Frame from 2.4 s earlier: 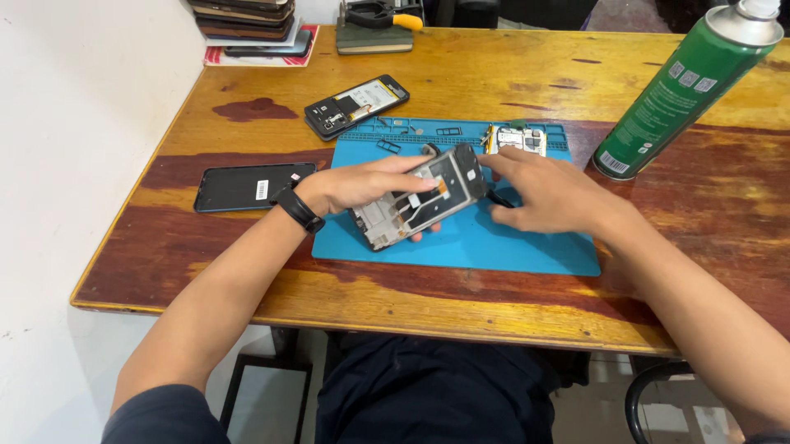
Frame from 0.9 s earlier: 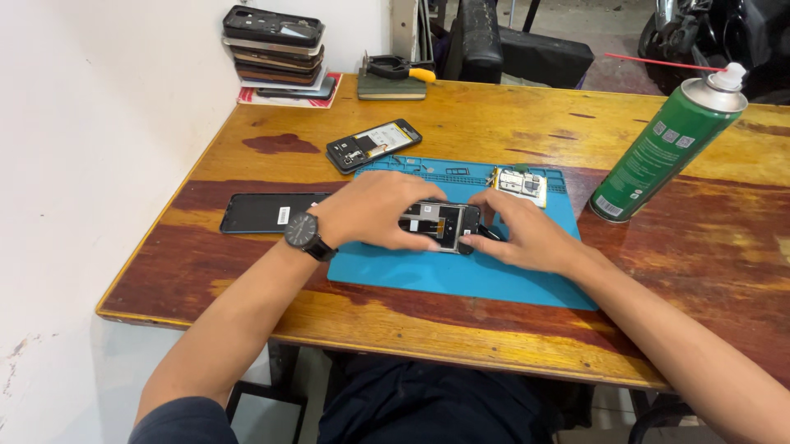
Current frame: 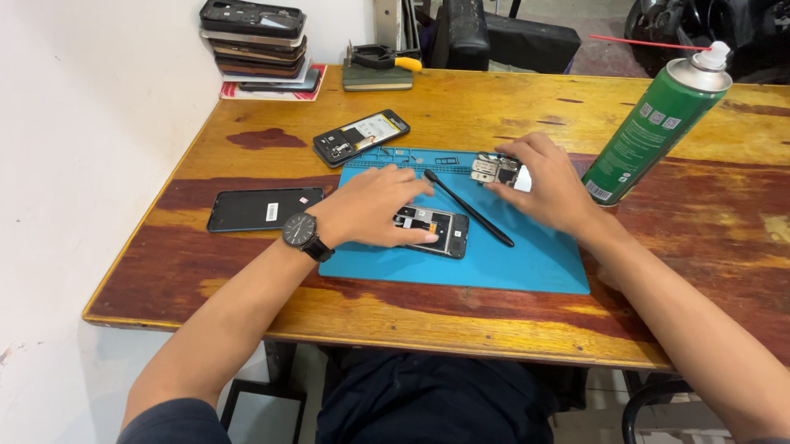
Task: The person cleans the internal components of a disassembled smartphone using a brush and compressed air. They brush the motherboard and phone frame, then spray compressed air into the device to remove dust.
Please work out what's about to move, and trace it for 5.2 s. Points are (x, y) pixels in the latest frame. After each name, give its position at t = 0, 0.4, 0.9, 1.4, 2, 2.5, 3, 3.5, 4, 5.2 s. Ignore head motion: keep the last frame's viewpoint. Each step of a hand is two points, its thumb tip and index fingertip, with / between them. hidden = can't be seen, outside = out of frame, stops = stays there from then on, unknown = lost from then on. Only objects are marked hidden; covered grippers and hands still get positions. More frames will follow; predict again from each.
smartphone motherboard: (501, 171) (457, 205) (448, 202) (411, 140) (414, 138) (413, 138) (416, 142) (422, 146) (435, 159) (422, 138)
black toothbrush: (469, 208) (469, 208) (469, 208) (467, 207) (467, 206) (475, 197) (481, 152) (476, 161) (473, 168) (474, 173)
left hand: (429, 243)/(427, 196) (443, 233)/(450, 175) (443, 203)/(433, 191) (404, 137)/(403, 156) (405, 136)/(409, 151) (415, 148)/(408, 153) (413, 146)/(402, 163) (416, 152)/(418, 157) (426, 164)/(431, 165) (407, 134)/(405, 165)
right hand: (491, 190)/(499, 149) (457, 225)/(465, 182) (459, 232)/(463, 172) (474, 213)/(501, 212) (493, 176)/(496, 170) (489, 206)/(489, 199) (496, 165)/(496, 153) (491, 167)/(495, 174) (488, 171)/(487, 181) (486, 175)/(489, 186)

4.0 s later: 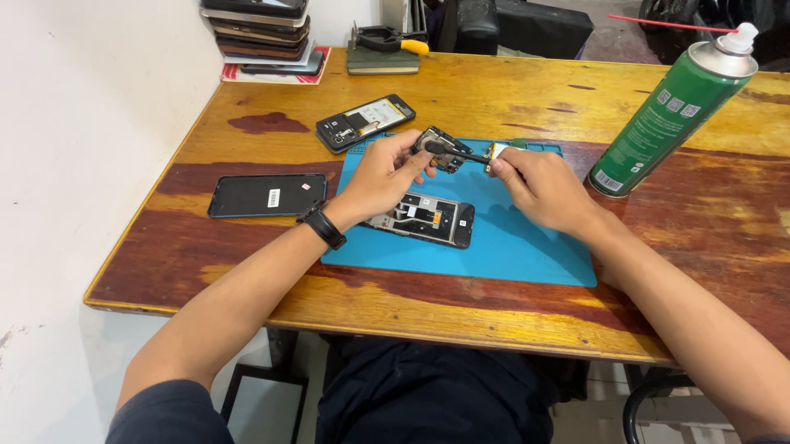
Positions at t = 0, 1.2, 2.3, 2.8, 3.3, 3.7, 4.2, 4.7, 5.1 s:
smartphone motherboard: (441, 149) (428, 127) (414, 113) (419, 117) (418, 116) (409, 121) stops
left hand: (432, 155)/(437, 156) (412, 123)/(410, 156) (398, 112)/(410, 132) (404, 116)/(414, 136) (400, 112)/(417, 124) (415, 129)/(413, 125) stops
right hand: (496, 162)/(494, 173) (493, 167)/(496, 179) (499, 157)/(509, 168) (498, 158)/(507, 165) (499, 156)/(510, 168) (497, 156)/(505, 163) (495, 158)/(500, 165) stops

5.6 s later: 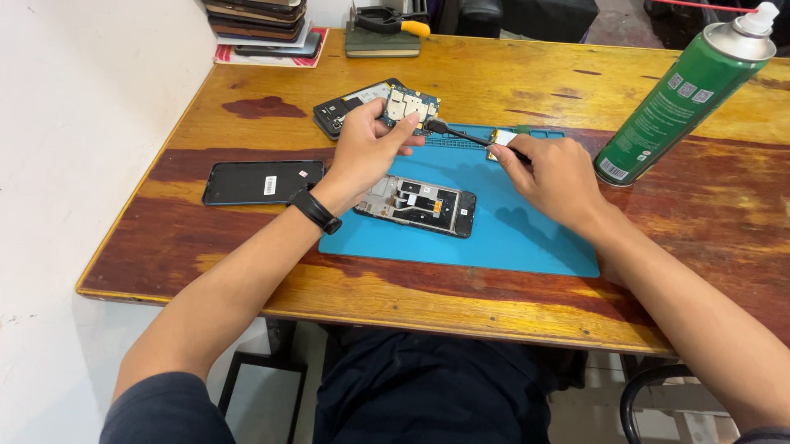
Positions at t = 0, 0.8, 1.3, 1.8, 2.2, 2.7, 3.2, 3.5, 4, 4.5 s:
smartphone motherboard: (412, 110) (412, 109) (413, 109) (415, 108) (417, 110) (423, 112) (456, 181) (461, 170) (472, 145) (444, 130)
black toothbrush: (484, 143) (480, 145) (494, 133) (480, 148) (482, 145) (501, 119) (480, 140) (488, 130) (503, 112) (487, 126)
left hand: (415, 117)/(416, 115) (416, 117)/(417, 117) (416, 116)/(418, 114) (418, 117)/(420, 115) (420, 119)/(420, 115) (426, 121)/(431, 115) (455, 173)/(464, 182) (448, 159)/(467, 159) (457, 151)/(467, 126) (433, 131)/(438, 111)
right hand: (494, 151)/(506, 149) (492, 156)/(504, 151) (510, 137)/(526, 163) (491, 152)/(502, 160) (492, 150)/(507, 166) (514, 127)/(523, 142) (488, 176)/(485, 181) (486, 172)/(488, 177) (493, 151)/(494, 158) (506, 136)/(504, 160)

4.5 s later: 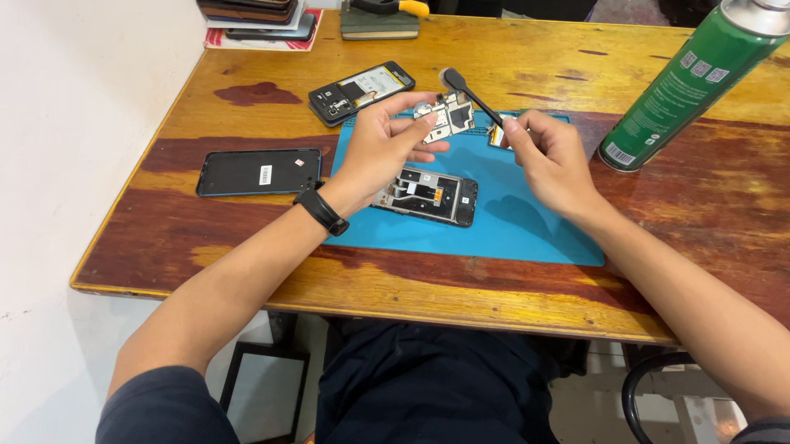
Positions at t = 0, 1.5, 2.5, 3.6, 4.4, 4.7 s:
smartphone motherboard: (444, 117) (427, 114) (430, 119) (425, 106) stops
black toothbrush: (489, 112) (479, 122) (481, 124) (505, 107) (489, 121) (484, 127)
left hand: (433, 118)/(438, 98) (421, 102)/(424, 93) (425, 109)/(430, 99) (413, 100)/(415, 91) (416, 100)/(421, 92) (411, 95)/(418, 89)
right hand: (509, 123)/(507, 148) (496, 133)/(500, 155) (498, 135)/(503, 150) (516, 116)/(527, 124) (503, 127)/(515, 138) (495, 137)/(505, 142)

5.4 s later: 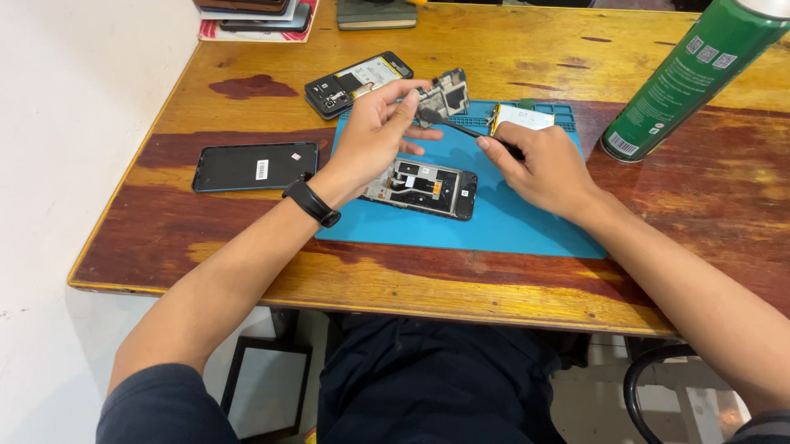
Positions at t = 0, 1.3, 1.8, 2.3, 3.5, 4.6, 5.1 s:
smartphone motherboard: (437, 97) (439, 108) (431, 107) (442, 119) (425, 118) (398, 103) (404, 104)
black toothbrush: (474, 134) (470, 136) (467, 133) (469, 142) (468, 134) (488, 114) (477, 124)
left hand: (416, 95)/(432, 85) (432, 119)/(433, 101) (432, 120)/(422, 98) (435, 129)/(437, 109) (433, 121)/(423, 117) (381, 84)/(399, 102) (393, 74)/(427, 106)
right hand: (483, 140)/(494, 150) (478, 146)/(490, 141) (479, 146)/(494, 144) (476, 152)/(492, 147) (479, 147)/(488, 141) (496, 124)/(510, 140) (487, 136)/(502, 140)

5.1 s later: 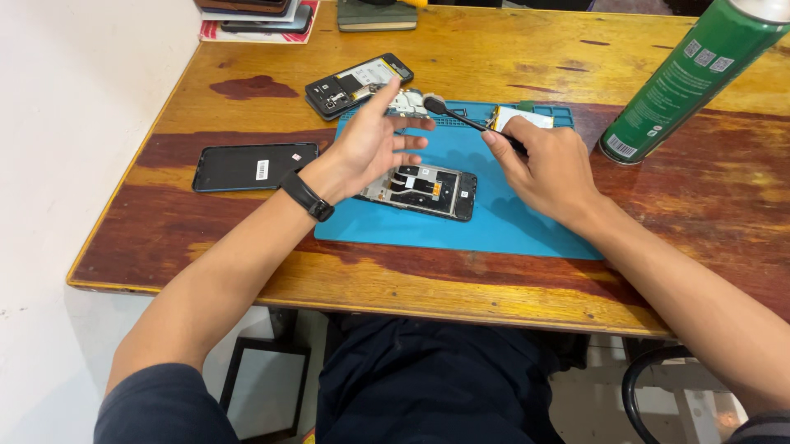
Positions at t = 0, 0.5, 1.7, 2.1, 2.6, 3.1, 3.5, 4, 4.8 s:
smartphone motherboard: (405, 105) (401, 95) (396, 107) (407, 117) (423, 139) (430, 132) (413, 98) (426, 105) (414, 84)
black toothbrush: (478, 126) (477, 126) (474, 128) (473, 133) (471, 136) (465, 142) (472, 134) (468, 140) (478, 121)
left hand: (394, 75)/(427, 107) (416, 90)/(419, 96) (439, 118)/(426, 119) (441, 119)/(431, 123) (450, 131)/(443, 150) (461, 159)/(450, 141) (410, 79)/(426, 102) (383, 62)/(446, 91) (415, 82)/(433, 88)
right hand: (488, 137)/(502, 141) (486, 136)/(503, 143) (482, 139)/(499, 147) (481, 142)/(495, 147) (480, 144)/(496, 151) (475, 151)/(488, 158) (481, 141)/(495, 146) (475, 149)/(496, 152) (488, 130)/(502, 128)

